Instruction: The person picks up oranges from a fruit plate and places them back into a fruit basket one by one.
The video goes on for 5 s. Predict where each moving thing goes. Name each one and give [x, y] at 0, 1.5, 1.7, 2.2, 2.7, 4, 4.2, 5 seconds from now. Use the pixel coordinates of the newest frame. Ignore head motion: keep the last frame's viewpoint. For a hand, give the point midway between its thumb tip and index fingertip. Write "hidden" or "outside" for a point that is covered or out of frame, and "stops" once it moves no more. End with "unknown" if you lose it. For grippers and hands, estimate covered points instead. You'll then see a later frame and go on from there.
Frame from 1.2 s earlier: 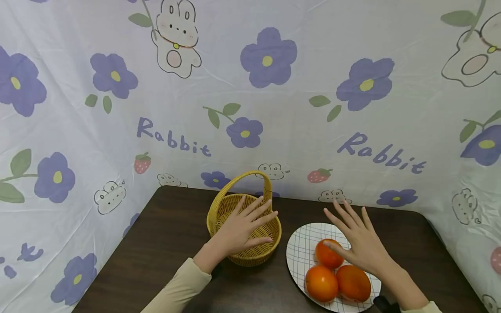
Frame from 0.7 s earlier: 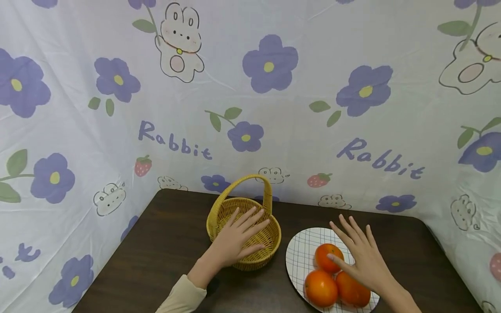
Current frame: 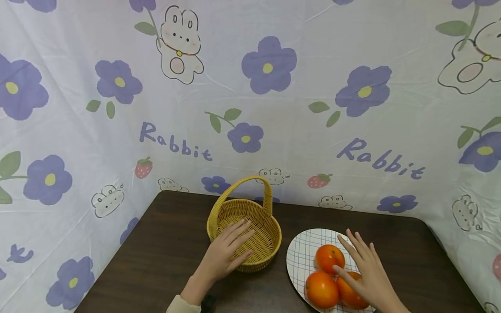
orange: [353, 290] [353, 290] [353, 290] [354, 290] [354, 290] [341, 263] [335, 259] [314, 248]
left hand: [257, 234] [221, 234] [221, 231] [224, 231] stops
right hand: [331, 243] [338, 259] [338, 263] [341, 270] [340, 270] [329, 246] [325, 243] [306, 235]

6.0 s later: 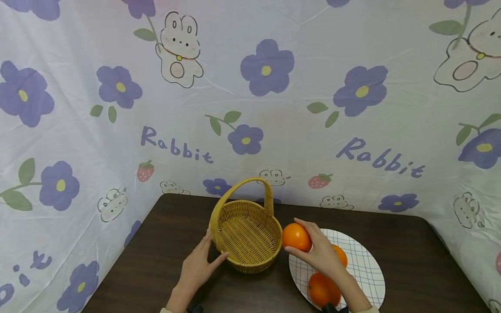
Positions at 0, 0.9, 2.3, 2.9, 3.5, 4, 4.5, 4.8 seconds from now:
orange: [296, 238] [285, 232] [268, 226] [265, 225] [260, 225] stops
right hand: [289, 226] [278, 220] [266, 216] [262, 215] [257, 215] stops

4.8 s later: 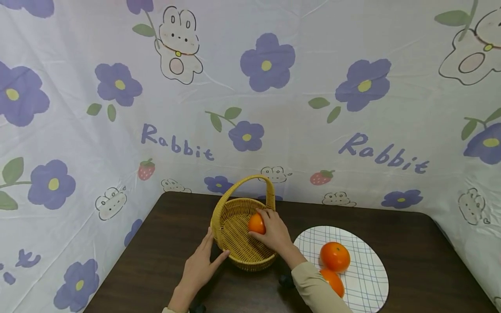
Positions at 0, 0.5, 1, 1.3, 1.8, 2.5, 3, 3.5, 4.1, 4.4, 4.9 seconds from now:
right hand: [256, 215] [256, 215] [258, 215] [261, 214] [264, 214] [269, 216] [274, 218] [282, 220] [291, 222] [295, 224] [302, 228]

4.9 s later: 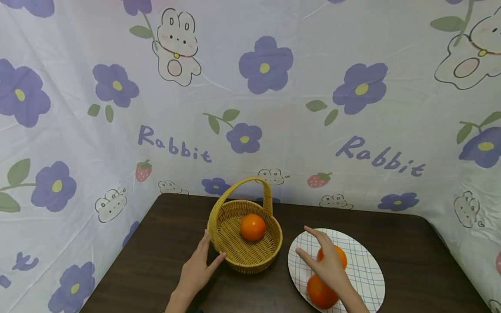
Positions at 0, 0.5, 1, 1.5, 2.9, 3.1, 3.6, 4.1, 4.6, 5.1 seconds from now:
orange: [323, 291] [323, 291] [323, 291] [323, 291] [323, 291] [323, 291] [324, 291] [325, 291] [325, 288] [319, 277]
right hand: [299, 230] [305, 237] [310, 243] [315, 248] [321, 264] [322, 265] [322, 269] [320, 270] [320, 266] [316, 258]

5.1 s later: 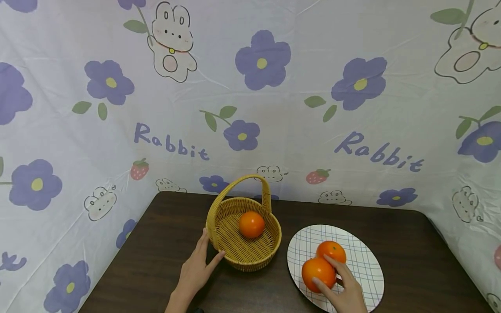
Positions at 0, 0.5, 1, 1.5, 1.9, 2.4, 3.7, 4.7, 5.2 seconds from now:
orange: [319, 275] [313, 265] [307, 261] [300, 254] [296, 250] [289, 247] [275, 245] [261, 244] [258, 244]
right hand: [315, 255] [310, 248] [304, 243] [298, 238] [294, 234] [287, 231] [274, 229] [261, 229] [258, 228]

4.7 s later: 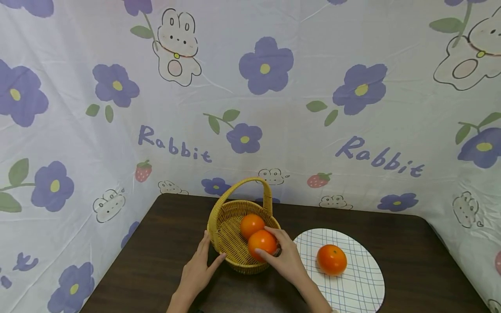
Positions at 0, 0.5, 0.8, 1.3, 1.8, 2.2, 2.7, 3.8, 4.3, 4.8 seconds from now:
orange: [252, 227] [252, 227] [252, 227] [252, 227] [252, 227] [252, 227] [248, 222] [245, 218] [241, 216] [241, 216]
orange: [262, 246] [259, 246] [254, 244] [248, 245] [245, 247] [242, 245] [239, 244] stops
right hand: [262, 231] [259, 230] [254, 229] [248, 231] [245, 232] [242, 232] [239, 231] [236, 231] [238, 231] [242, 232]

